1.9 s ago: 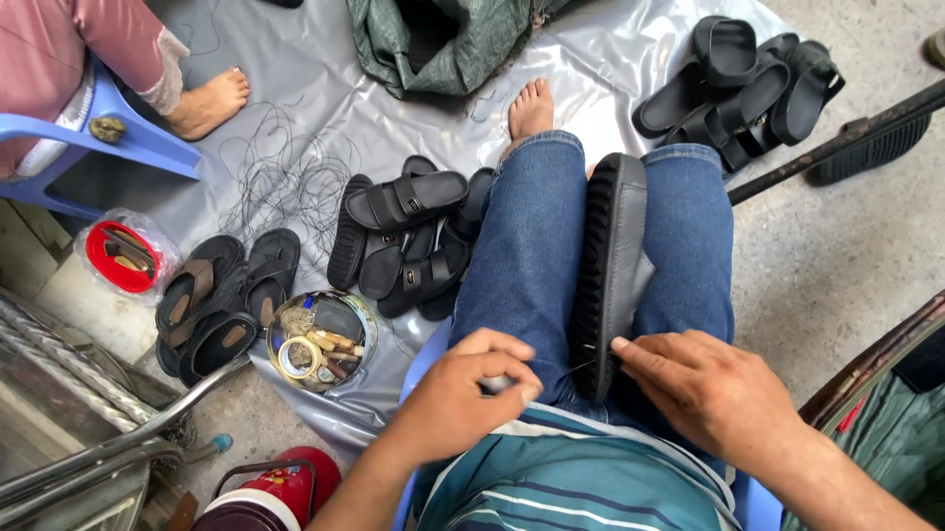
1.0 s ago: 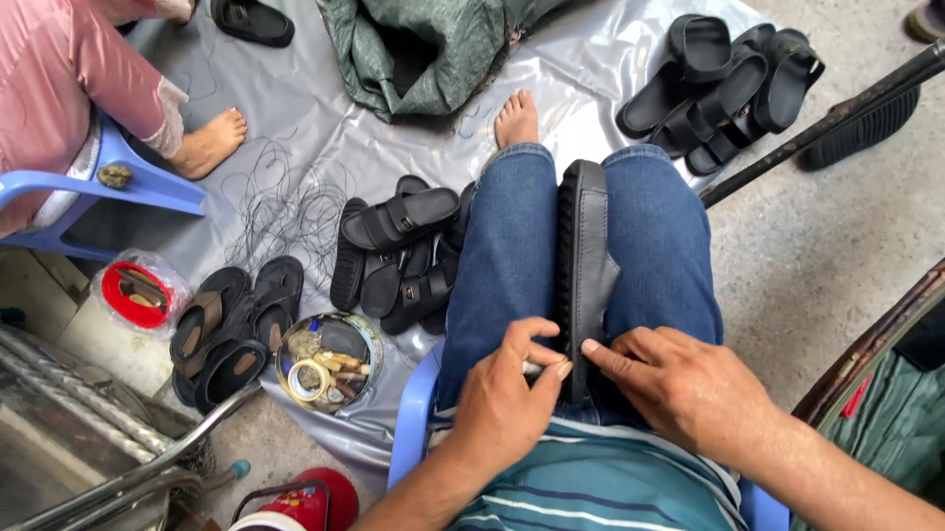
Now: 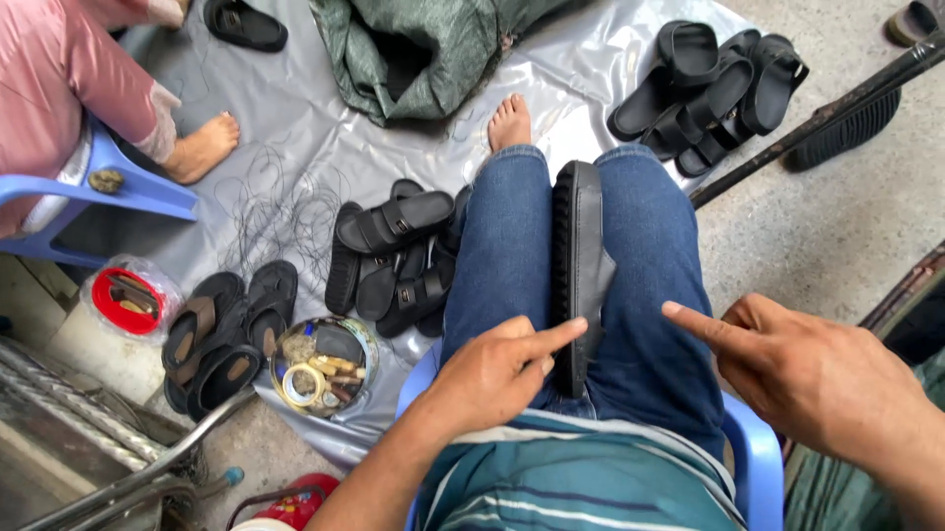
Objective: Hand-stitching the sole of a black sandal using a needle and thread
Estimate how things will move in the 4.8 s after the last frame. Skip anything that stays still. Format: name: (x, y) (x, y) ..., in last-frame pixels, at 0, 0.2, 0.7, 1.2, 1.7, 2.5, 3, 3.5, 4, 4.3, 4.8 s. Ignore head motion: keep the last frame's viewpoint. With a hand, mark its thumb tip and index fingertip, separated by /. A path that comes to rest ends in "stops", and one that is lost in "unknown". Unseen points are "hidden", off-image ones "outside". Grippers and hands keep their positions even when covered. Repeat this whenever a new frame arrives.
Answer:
stitching awl needle: (613, 349) (627, 349) (598, 345) (590, 343) (582, 341) hidden hidden (646, 348) (641, 346) (638, 345) (633, 344)
black stitching thread: hidden hidden hidden hidden hidden hidden (638, 360) (611, 346) (568, 354) hidden hidden
left hand: (545, 364)/(581, 324) (509, 351)/(532, 310) (592, 389)/(574, 354) (585, 381)/(578, 356) (581, 373)/(584, 355) (567, 372)/(584, 336) (625, 369)/(624, 350) (600, 360)/(604, 354) (583, 392)/(586, 388) (557, 377)/(564, 334) (583, 410)/(576, 352)
right hand: (708, 374)/(658, 319) (678, 381)/(632, 344) (645, 369)/(600, 337) (632, 364)/(595, 339) (620, 358)/(601, 341) (623, 372)/(598, 342) (710, 379)/(657, 330) (631, 371)/(618, 347) (845, 325)/(838, 355) (677, 346)/(674, 314) (613, 347)/(600, 332)

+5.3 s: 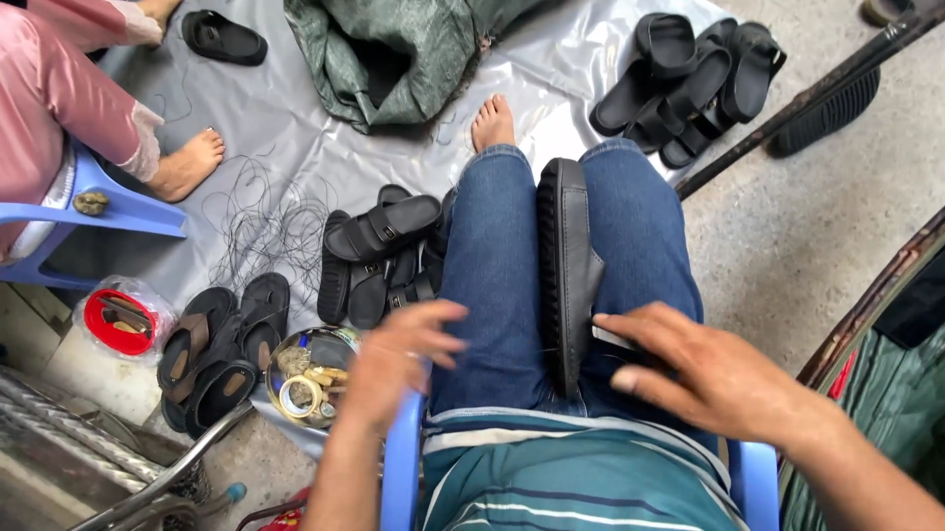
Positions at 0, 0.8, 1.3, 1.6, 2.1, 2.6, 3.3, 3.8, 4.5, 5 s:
stitching awl needle: (613, 339) (577, 342) (566, 339) (560, 337) (565, 339) (600, 343) (657, 350) (637, 342) (610, 332) (616, 342)
left hand: (431, 337)/(457, 339) (569, 378)/(555, 352) (565, 376)/(560, 352) (571, 373)/(566, 350) (548, 375)/(558, 361) (542, 376)/(583, 316) (581, 350)/(588, 341) (569, 390)/(572, 388) (530, 446)/(523, 432) (490, 355)/(509, 342)
right hand: (619, 379)/(589, 327) (626, 359)/(576, 336) (609, 357)/(574, 337) (592, 348)/(584, 341) (607, 360)/(586, 336) (638, 373)/(596, 332) (609, 361)/(604, 366) (817, 267)/(850, 286) (591, 333)/(583, 322) (613, 371)/(592, 330)

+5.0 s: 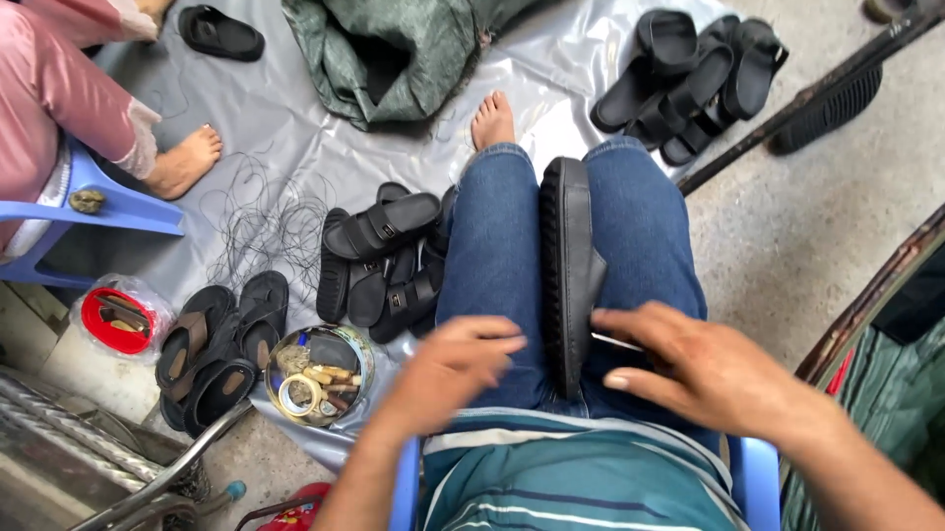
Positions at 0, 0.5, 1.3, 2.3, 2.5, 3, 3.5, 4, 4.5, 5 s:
stitching awl needle: (617, 342) (578, 331) hidden (561, 332) (575, 335) (610, 341) (647, 347) (595, 340) (599, 337) (604, 334)
black stitching thread: hidden hidden hidden hidden hidden (598, 340) (592, 336) (549, 339) (546, 339) hidden
left hand: (489, 355)/(508, 341) (571, 371)/(553, 337) (568, 364)/(563, 344) (532, 340)/(537, 319) (543, 364)/(574, 319) (582, 355)/(584, 330) (575, 342)/(583, 338) (572, 379)/(573, 373) (557, 385)/(565, 379) (530, 397)/(556, 411)
right hand: (614, 371)/(593, 330) (625, 346)/(581, 327) (608, 349)/(578, 330) (599, 355)/(580, 326) (613, 361)/(582, 328) (671, 359)/(617, 316) (641, 368)/(611, 293) (601, 359)/(602, 345) (914, 233)/(897, 225) (588, 337)/(585, 327)

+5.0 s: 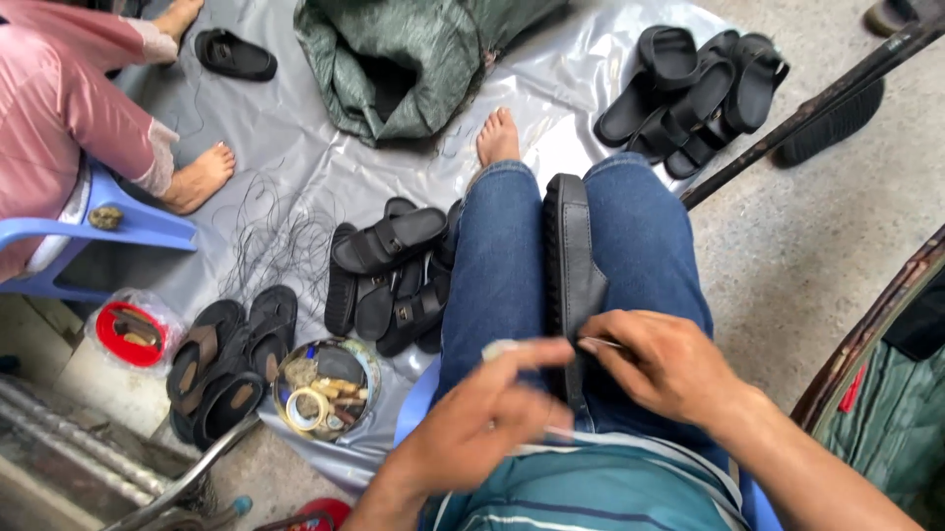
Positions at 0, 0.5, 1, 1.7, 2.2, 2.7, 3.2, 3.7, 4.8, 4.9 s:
stitching awl needle: (608, 344) (612, 340) (575, 338) hidden hidden (560, 333) (565, 343) hidden hidden hidden
left hand: (535, 406)/(561, 419) (543, 369)/(562, 330) (481, 335)/(482, 316) (571, 366)/(555, 341) (571, 365)/(563, 343) (560, 365)/(558, 343) (551, 360)/(558, 344) (565, 370)/(593, 324) (576, 385)/(581, 380) (570, 383)/(576, 378)
right hand: (593, 347)/(590, 336) (598, 341)/(590, 331) (624, 362)/(580, 335) (630, 353)/(578, 331) (613, 350)/(583, 331) (597, 349)/(582, 331) (612, 368)/(586, 341) (707, 376)/(650, 321) (678, 347)/(683, 361) (859, 261)/(879, 285)

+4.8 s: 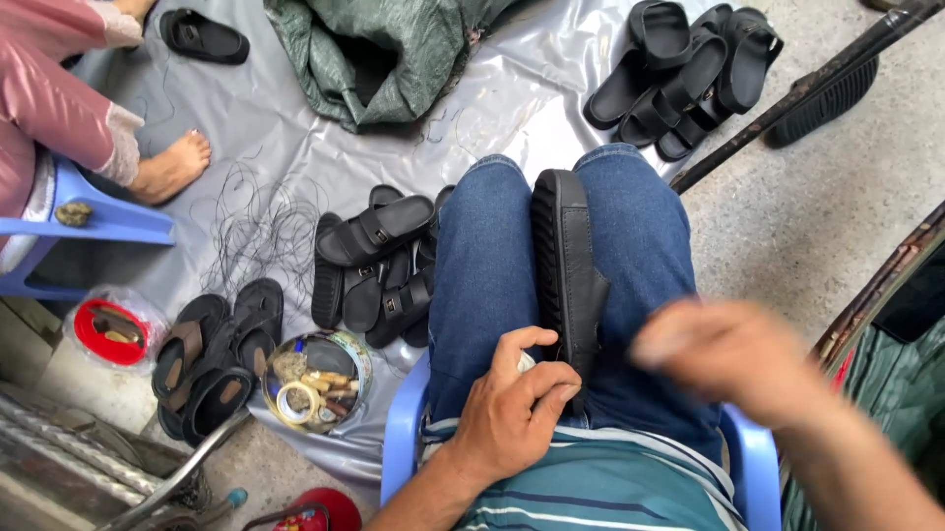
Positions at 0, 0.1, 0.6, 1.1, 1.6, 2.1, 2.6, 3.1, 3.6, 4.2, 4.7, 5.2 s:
stitching awl needle: hidden hidden hidden (623, 337) (575, 339) (572, 338) (568, 336) (565, 335) hidden hidden hidden hidden
black stitching thread: hidden (705, 284) hidden hidden hidden hidden hidden hidden hidden (603, 350) (603, 340) (551, 345)
left hand: (567, 390)/(571, 385) (560, 389)/(566, 383) (546, 452)/(563, 386) (532, 371)/(559, 335) (546, 358)/(528, 324) (570, 367)/(553, 339) (567, 367)/(561, 342) (579, 367)/(566, 344) (542, 383)/(553, 382) (554, 362)/(586, 316) (592, 347)/(593, 343) (572, 388)/(577, 380)
right hand: (670, 349)/(675, 363) (854, 257)/(874, 283) (595, 342)/(588, 330) (600, 345)/(597, 336) (626, 358)/(577, 331) (633, 358)/(578, 328) (617, 360)/(585, 328) (610, 347)/(583, 332) (622, 356)/(595, 330) (697, 363)/(631, 309) (628, 366)/(618, 347) (749, 301)/(733, 295)

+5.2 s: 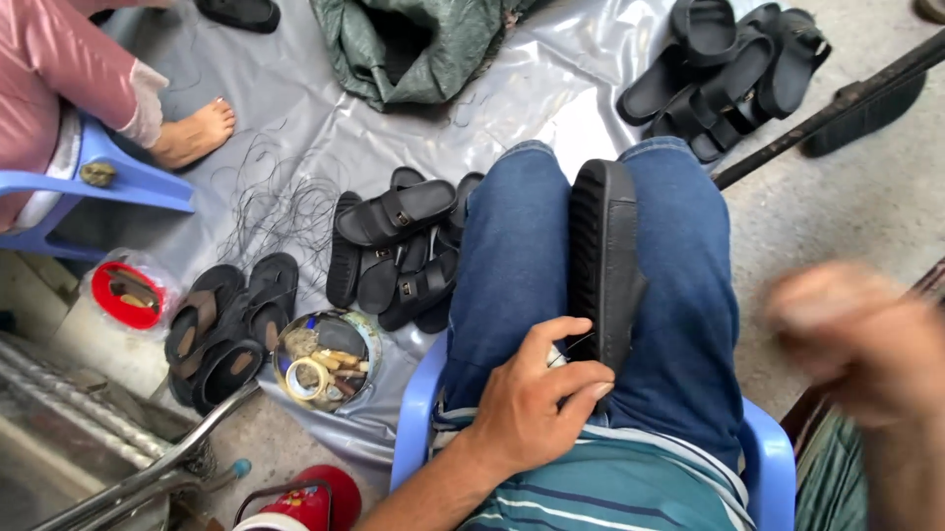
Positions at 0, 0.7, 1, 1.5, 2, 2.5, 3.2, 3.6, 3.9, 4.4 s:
stitching awl needle: hidden (657, 323) (666, 323) (627, 332) hidden hidden (598, 323) (599, 322) (595, 320) hidden
black stitching thread: (579, 341) hidden hidden hidden hidden hidden hidden hidden hidden (677, 324)
left hand: (601, 385)/(606, 377) (565, 440)/(567, 419) (562, 362)/(594, 322) (445, 301)/(438, 288) (604, 360)/(593, 333) (606, 358)/(603, 334) (605, 354)/(603, 333) (571, 370)/(580, 375) (584, 341)/(595, 307) (650, 364)/(648, 311)
right hand: (790, 311)/(772, 304) (639, 324)/(626, 312) (643, 327)/(627, 313) (682, 357)/(632, 329) (666, 347)/(616, 319) (659, 353)/(622, 321) (640, 337)/(628, 324) (649, 349)/(625, 317) (642, 350)/(619, 313) (753, 357)/(692, 297)

